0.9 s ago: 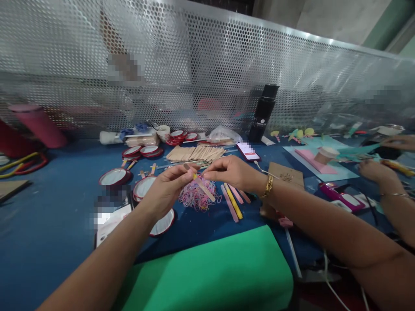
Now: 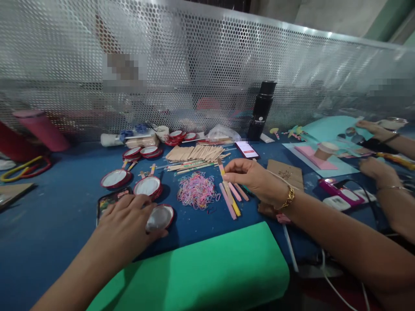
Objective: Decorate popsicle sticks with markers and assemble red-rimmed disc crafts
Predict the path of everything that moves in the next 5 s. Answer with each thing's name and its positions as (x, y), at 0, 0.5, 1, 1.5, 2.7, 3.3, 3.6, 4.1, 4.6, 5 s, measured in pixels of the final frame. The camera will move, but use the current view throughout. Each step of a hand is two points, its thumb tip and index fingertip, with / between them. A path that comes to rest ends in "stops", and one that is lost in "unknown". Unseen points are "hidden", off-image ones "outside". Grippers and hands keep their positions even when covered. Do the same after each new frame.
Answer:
popsicle stick with yellow and pink bands: (224, 179) (223, 170) (221, 168) (215, 175) (211, 176) (211, 176) (211, 175) (208, 172) stops
red-rimmed white disc: (160, 218) (205, 192) (206, 193) (209, 201) stops
left hand: (166, 230)/(161, 214) (215, 209)/(204, 179) (202, 188)/(198, 182) (202, 196)/(200, 196) (201, 195)/(200, 195) (201, 194)/(199, 196) (201, 194)/(199, 196) (200, 193)/(198, 194) (201, 194)/(199, 195) (207, 198)/(204, 189)
right hand: (222, 178)/(226, 177) (222, 163)/(227, 168) (222, 161)/(226, 165) (216, 171)/(218, 174) (210, 178)/(211, 179) (209, 179)/(211, 180) (209, 179)/(212, 180) (206, 191)/(209, 180) (211, 192)/(209, 183) (212, 193)/(209, 182)

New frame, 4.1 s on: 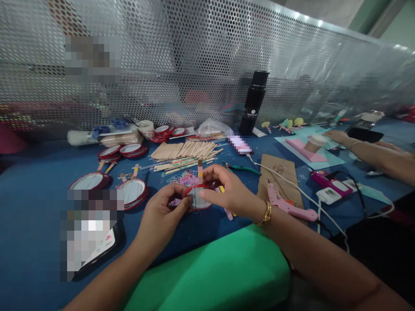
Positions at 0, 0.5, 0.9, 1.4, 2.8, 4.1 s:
popsicle stick with yellow and pink bands: (200, 172) (201, 171) (200, 172) (195, 179) (150, 186) (153, 201)
red-rimmed white disc: (200, 198) (201, 198) (203, 200) (198, 204) (152, 217) (154, 231)
left hand: (192, 197)/(190, 198) (193, 198)/(191, 199) (200, 202)/(196, 191) (203, 208)/(198, 195) (159, 219)/(149, 200) (153, 234)/(142, 211)
right hand: (199, 194)/(201, 181) (204, 194)/(202, 184) (206, 195)/(202, 183) (203, 201)/(197, 187) (227, 189)/(225, 173) (222, 164)/(217, 164)

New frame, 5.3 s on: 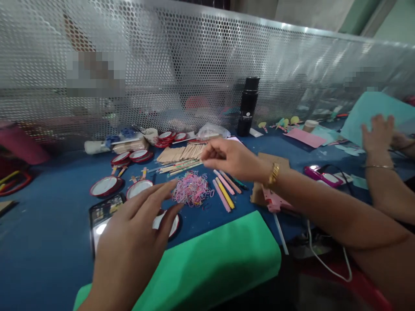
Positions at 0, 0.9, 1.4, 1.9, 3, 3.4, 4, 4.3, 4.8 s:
pink hot glue gun: (274, 201) (274, 201) (274, 201) (274, 201) (319, 150) (292, 166) (247, 192) (245, 191) (243, 191)
short thin wooden stick piece: hidden (211, 210) (211, 216) (206, 207) (200, 181) (198, 180) (201, 183) stops
left hand: (179, 206)/(177, 185) (207, 213)/(217, 211) (210, 220)/(220, 210) (206, 212)/(208, 202) (198, 184)/(203, 179) (197, 185)/(201, 178) (200, 187)/(204, 180) stops
right hand: (204, 165)/(203, 162) (213, 212)/(221, 190) (209, 213)/(219, 194) (247, 200)/(248, 190) (311, 153)/(295, 154) unknown

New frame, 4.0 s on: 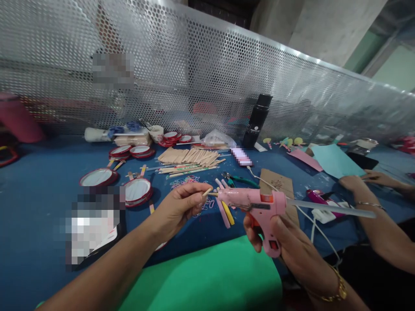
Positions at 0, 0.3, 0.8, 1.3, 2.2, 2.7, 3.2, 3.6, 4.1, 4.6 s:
pink hot glue gun: (259, 210) (258, 209) (257, 209) (256, 208) (256, 206) (298, 196) (269, 216) (278, 224) stops
popsicle stick with yellow and pink bands: (152, 208) (152, 208) (152, 208) (152, 208) (152, 208) hidden hidden hidden (153, 217) (195, 217)
red-rimmed white disc: (160, 244) (160, 244) (160, 244) (160, 244) (160, 244) (160, 244) (160, 244) (160, 244) (151, 241) (203, 251)
short thin wooden stick piece: (207, 192) (207, 193) (206, 192) (206, 192) (206, 192) (199, 184) (199, 182) (186, 173) (167, 163) (166, 166)
left hand: (207, 196)/(209, 189) (207, 196)/(209, 190) (207, 196)/(209, 189) (206, 196)/(208, 189) (204, 196)/(207, 190) (199, 187)/(202, 182) (200, 186)/(200, 182) (186, 176)/(188, 173) (163, 170)/(172, 161) (165, 171)/(173, 167)
right hand: (269, 215)/(244, 223) (267, 214)/(243, 222) (265, 214)/(243, 223) (264, 213)/(244, 222) (262, 213)/(243, 221) (295, 213)/(284, 200) (278, 223)/(274, 214) (279, 230)/(276, 209) (138, 267)/(160, 222) (201, 263)/(203, 227)

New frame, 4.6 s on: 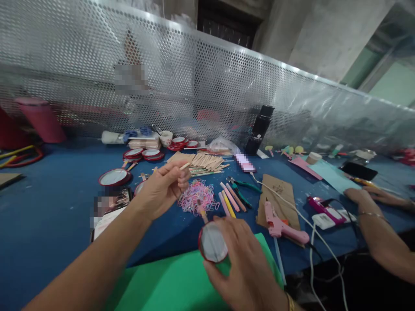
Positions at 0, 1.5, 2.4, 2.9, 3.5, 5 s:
popsicle stick with yellow and pink bands: (204, 215) (213, 198) (214, 198) (218, 194) (217, 193) (225, 178)
red-rimmed white disc: (215, 242) (225, 225) (224, 224) (227, 219) (225, 219) (232, 203)
short thin wooden stick piece: (184, 167) (203, 191) (204, 190) (209, 185) (210, 186) (221, 171)
left hand: (185, 170)/(188, 167) (204, 193)/(206, 188) (200, 186)/(209, 182) (207, 182)/(205, 183) (208, 185)/(207, 185) (219, 191)/(218, 190)
right hand: (210, 257)/(212, 224) (221, 245)/(225, 211) (219, 243)/(225, 211) (219, 237)/(227, 207) (218, 235)/(225, 207) (222, 216)/(235, 189)

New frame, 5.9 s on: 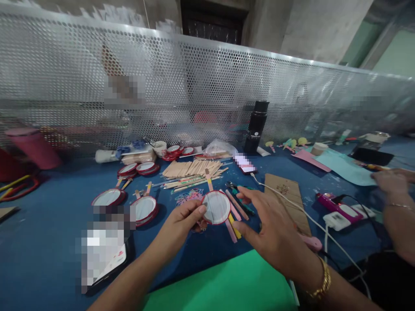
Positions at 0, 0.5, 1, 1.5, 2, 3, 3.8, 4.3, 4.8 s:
popsicle stick with yellow and pink bands: (209, 181) (216, 186) (202, 208) (198, 213) (198, 213) (200, 211) (220, 183) (216, 185) (217, 185)
red-rimmed white disc: (216, 207) (221, 216) (212, 242) (209, 247) (209, 247) (210, 245) (221, 213) stops
short thin wooden stick piece: (207, 175) (214, 176) (199, 197) (195, 202) (196, 201) (197, 201) (219, 174) (215, 177) (217, 178)
left hand: (212, 207)/(210, 218) (214, 213)/(216, 223) (193, 197)/(195, 200) (197, 196)/(194, 206) (197, 197)/(194, 206) (196, 196)/(195, 205) (219, 229)/(212, 195) (219, 234)/(215, 197) (220, 235)/(215, 196)
right hand: (236, 221)/(239, 191) (231, 215)/(227, 207) (227, 242)/(221, 225) (222, 248)/(217, 228) (224, 247)/(218, 226) (224, 245)/(220, 223) (232, 215)/(230, 199) (227, 236)/(228, 199) (226, 234)/(228, 199)

